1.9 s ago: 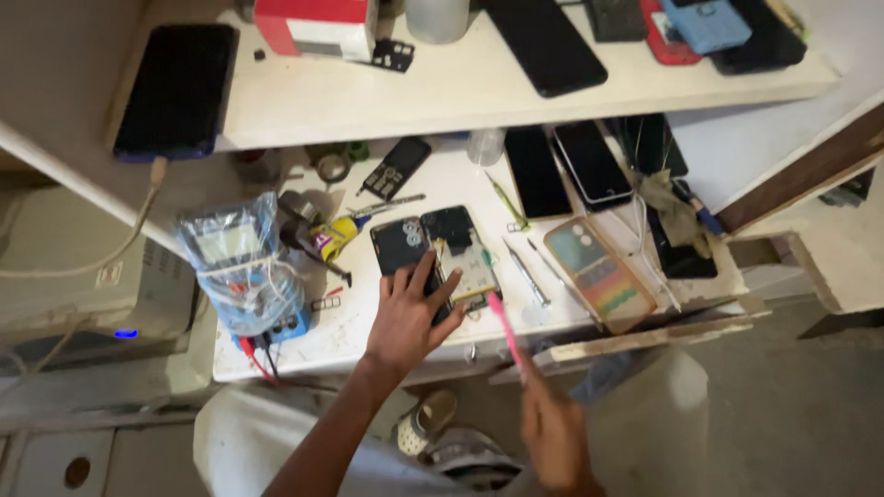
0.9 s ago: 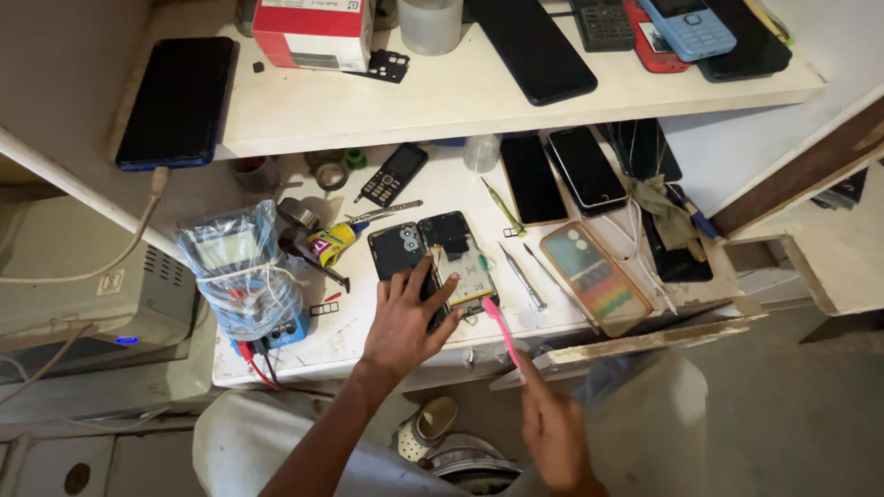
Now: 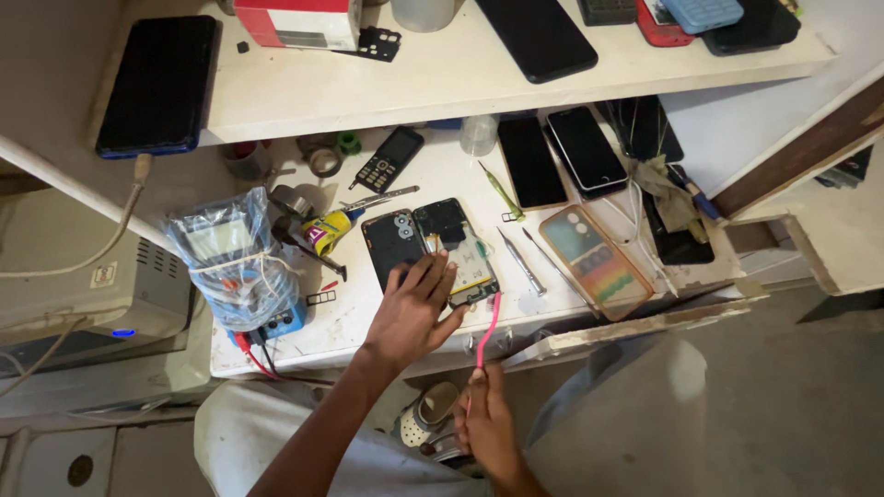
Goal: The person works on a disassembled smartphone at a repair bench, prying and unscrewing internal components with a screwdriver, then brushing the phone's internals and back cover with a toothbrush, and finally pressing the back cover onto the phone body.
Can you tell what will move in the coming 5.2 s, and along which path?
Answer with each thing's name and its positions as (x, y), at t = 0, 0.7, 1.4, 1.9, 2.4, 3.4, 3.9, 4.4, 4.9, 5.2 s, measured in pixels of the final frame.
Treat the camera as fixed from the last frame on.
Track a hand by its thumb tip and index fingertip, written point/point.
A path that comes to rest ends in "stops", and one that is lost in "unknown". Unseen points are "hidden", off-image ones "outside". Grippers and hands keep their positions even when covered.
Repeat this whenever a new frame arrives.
pink toothbrush: (482, 348) (452, 350) (455, 342) (472, 355) (496, 344) (509, 309) (497, 323) (511, 294) (510, 316) (505, 313)
left hand: (463, 311)/(447, 267) (458, 313)/(454, 273) (455, 310)/(457, 276) (458, 311)/(458, 272) (460, 286)/(505, 251) (469, 293)/(494, 222) (468, 287)/(494, 222) (481, 293)/(500, 215) (457, 299)/(499, 234) (435, 285)/(486, 255)
right hand: (475, 376)/(466, 380) (446, 354)/(435, 360) (451, 348)/(442, 348) (467, 368)/(457, 371) (489, 358)/(476, 362) (504, 341)/(502, 343) (483, 360)/(478, 367) (488, 342)/(485, 344) (495, 354)/(486, 358) (492, 354)/(485, 353)

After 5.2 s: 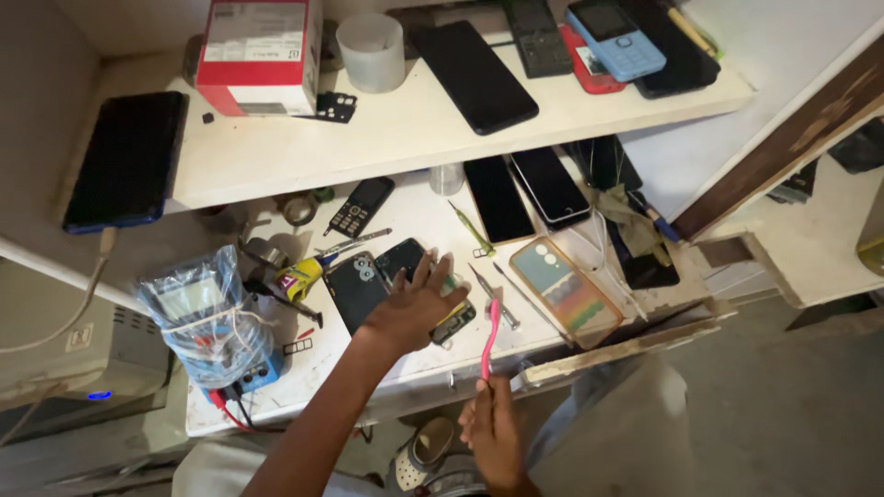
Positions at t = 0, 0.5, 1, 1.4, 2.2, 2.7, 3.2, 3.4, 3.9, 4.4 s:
pink toothbrush: (489, 345) (478, 347) (490, 329) (454, 282) (430, 281) stops
left hand: (418, 321)/(466, 288) (417, 313)/(456, 259) (366, 325)/(350, 295) (367, 331)/(348, 310) (366, 331)/(346, 309) (365, 333)/(347, 312) (366, 331)/(348, 316) (364, 331)/(338, 304) (455, 309)/(427, 269) (448, 315)/(428, 278)
right hand: (479, 387)/(473, 387) (477, 385)/(476, 381) (504, 366)/(505, 342) (495, 299)/(494, 281) (448, 321)/(457, 298) (434, 338)/(450, 307) (436, 337)/(460, 301) (457, 313)/(473, 289) (474, 291)/(478, 280) (491, 282)/(494, 269)

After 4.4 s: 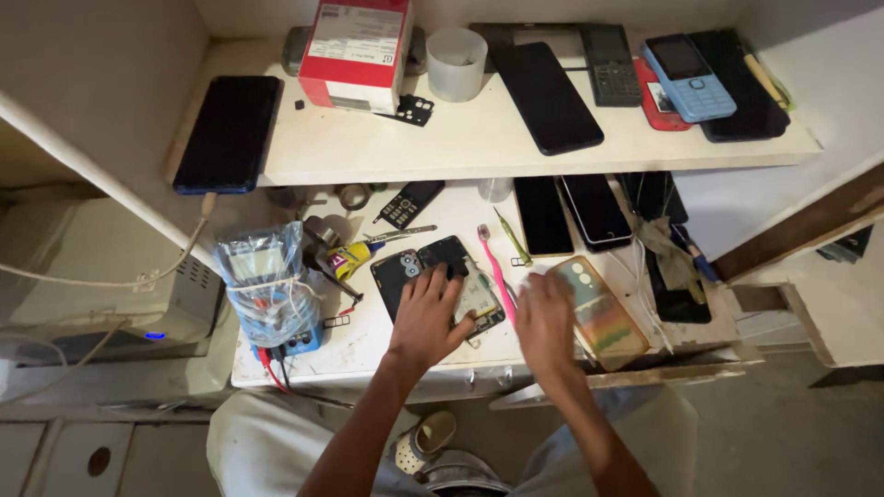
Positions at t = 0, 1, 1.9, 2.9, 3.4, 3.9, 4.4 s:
green precision screwdriver: (512, 236) (508, 244) (439, 235) stops
right hand: (520, 290)/(524, 278) (521, 260)/(530, 249) (445, 235)/(446, 224) stops

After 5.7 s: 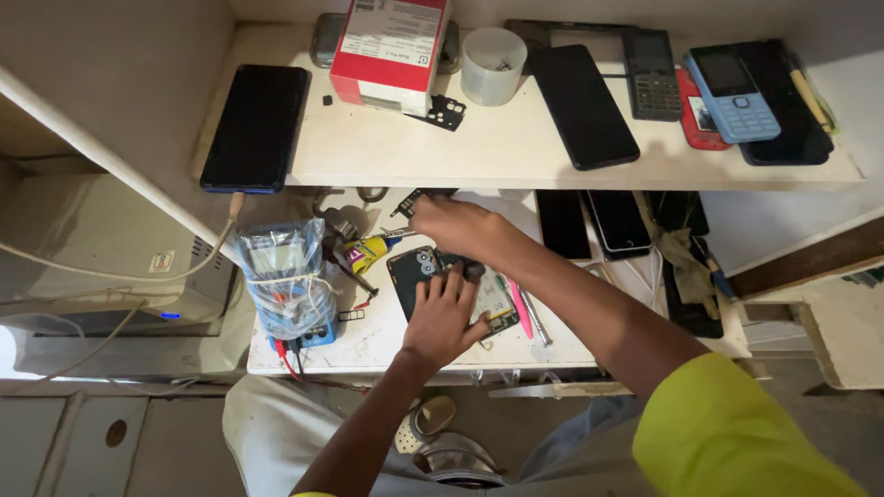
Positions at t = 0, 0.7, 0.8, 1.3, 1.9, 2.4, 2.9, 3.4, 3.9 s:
right hand: (436, 232)/(420, 231) (434, 235)/(426, 230) (433, 233)/(425, 230) (433, 231)/(415, 217) (423, 230)/(401, 215) (421, 226)/(407, 221) (429, 226)/(412, 214) (427, 227)/(413, 218) (425, 231)/(408, 223)

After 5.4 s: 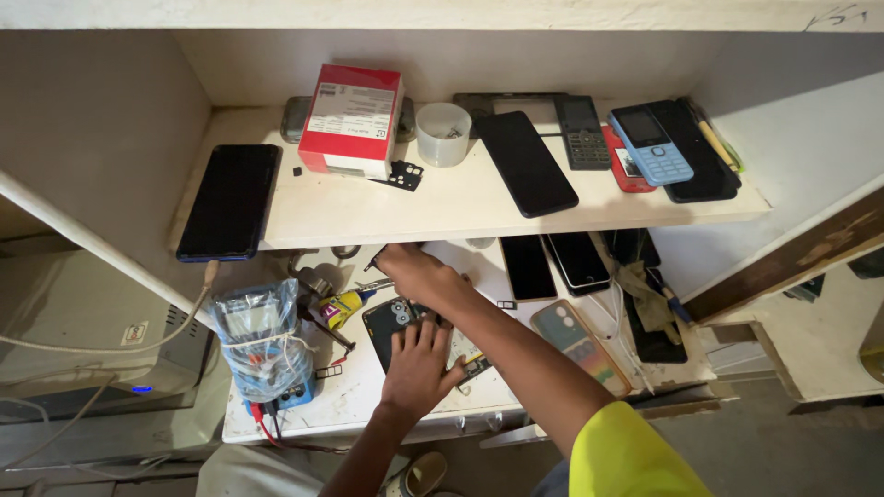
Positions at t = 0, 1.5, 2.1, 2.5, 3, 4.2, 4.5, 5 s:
right hand: (406, 280)/(390, 271) (413, 276)/(409, 276) (449, 272)/(446, 269) (446, 274)/(445, 271) (431, 267)/(432, 267) (437, 271)/(431, 266) (437, 268)/(428, 264) (435, 271)/(425, 271)

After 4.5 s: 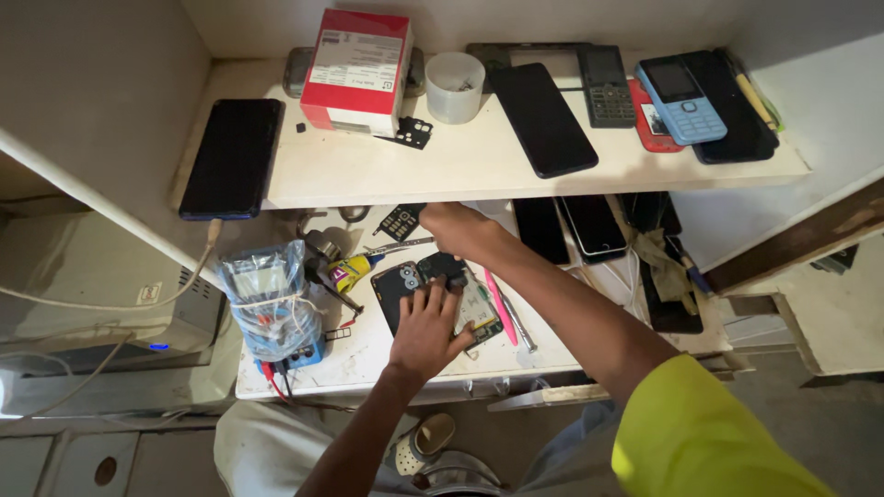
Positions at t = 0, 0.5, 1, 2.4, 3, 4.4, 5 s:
right hand: (447, 234)/(438, 230) (445, 237)/(435, 237) (447, 240)/(457, 242) (449, 237)/(446, 233) (446, 240)/(438, 235) (461, 259)/(468, 253) (461, 259)/(468, 252)

